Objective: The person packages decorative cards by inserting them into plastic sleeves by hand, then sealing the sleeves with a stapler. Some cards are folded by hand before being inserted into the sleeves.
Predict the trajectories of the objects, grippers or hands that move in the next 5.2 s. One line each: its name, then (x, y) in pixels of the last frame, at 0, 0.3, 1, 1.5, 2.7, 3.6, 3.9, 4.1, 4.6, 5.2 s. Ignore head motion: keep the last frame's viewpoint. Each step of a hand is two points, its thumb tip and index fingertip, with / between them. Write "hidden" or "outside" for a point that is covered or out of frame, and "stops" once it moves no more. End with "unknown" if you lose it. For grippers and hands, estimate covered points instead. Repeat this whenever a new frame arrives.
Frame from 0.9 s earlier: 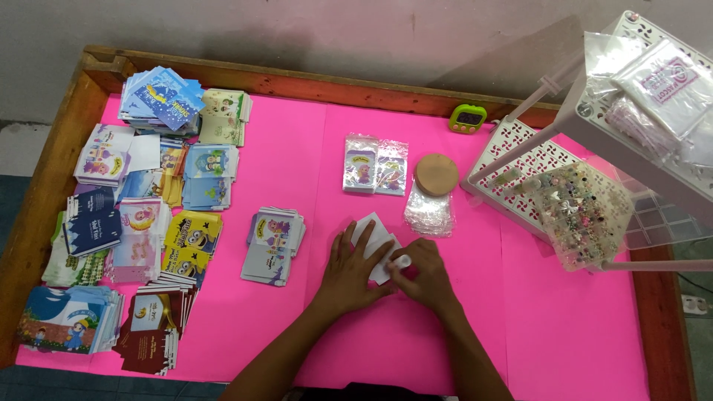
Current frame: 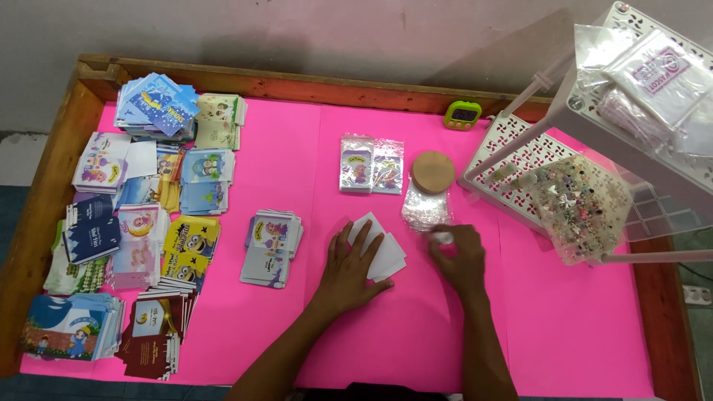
white folded paper card: (375, 247) (377, 251) (378, 256) (379, 256) (392, 265) stops
small purple glue stick: (441, 238) (475, 215) (493, 217) (489, 214) stops
left hand: (394, 283)/(380, 237) (390, 288)/(384, 244) (389, 299)/(384, 258) (386, 296)/(379, 260) (375, 293)/(375, 285) (370, 293)/(373, 285) stops
right hand: (431, 238)/(434, 232) (475, 224)/(484, 224) (478, 216)/(497, 208) (475, 227)/(499, 212) (398, 295)/(403, 277) (388, 298)/(396, 311) (410, 300)/(416, 317) (418, 301)/(424, 318) (376, 294)/(383, 309) (407, 297)/(415, 312)

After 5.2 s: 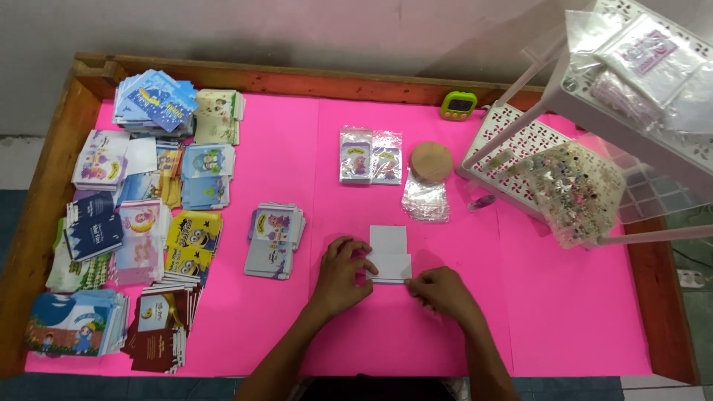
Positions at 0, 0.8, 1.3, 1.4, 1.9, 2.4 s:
white folded paper card: (390, 254) (387, 252) (389, 252) (388, 251) (371, 263) (375, 280)
left hand: (370, 284)/(373, 275) (368, 282)/(372, 270) (383, 296)/(381, 273) (389, 306)/(385, 274) (393, 295)/(382, 265) (392, 299)/(377, 266)
right hand: (409, 285)/(418, 299) (385, 284)/(395, 297) (426, 268)/(429, 280) (414, 272)/(421, 263) (396, 277)/(388, 261) (398, 277)/(398, 244)

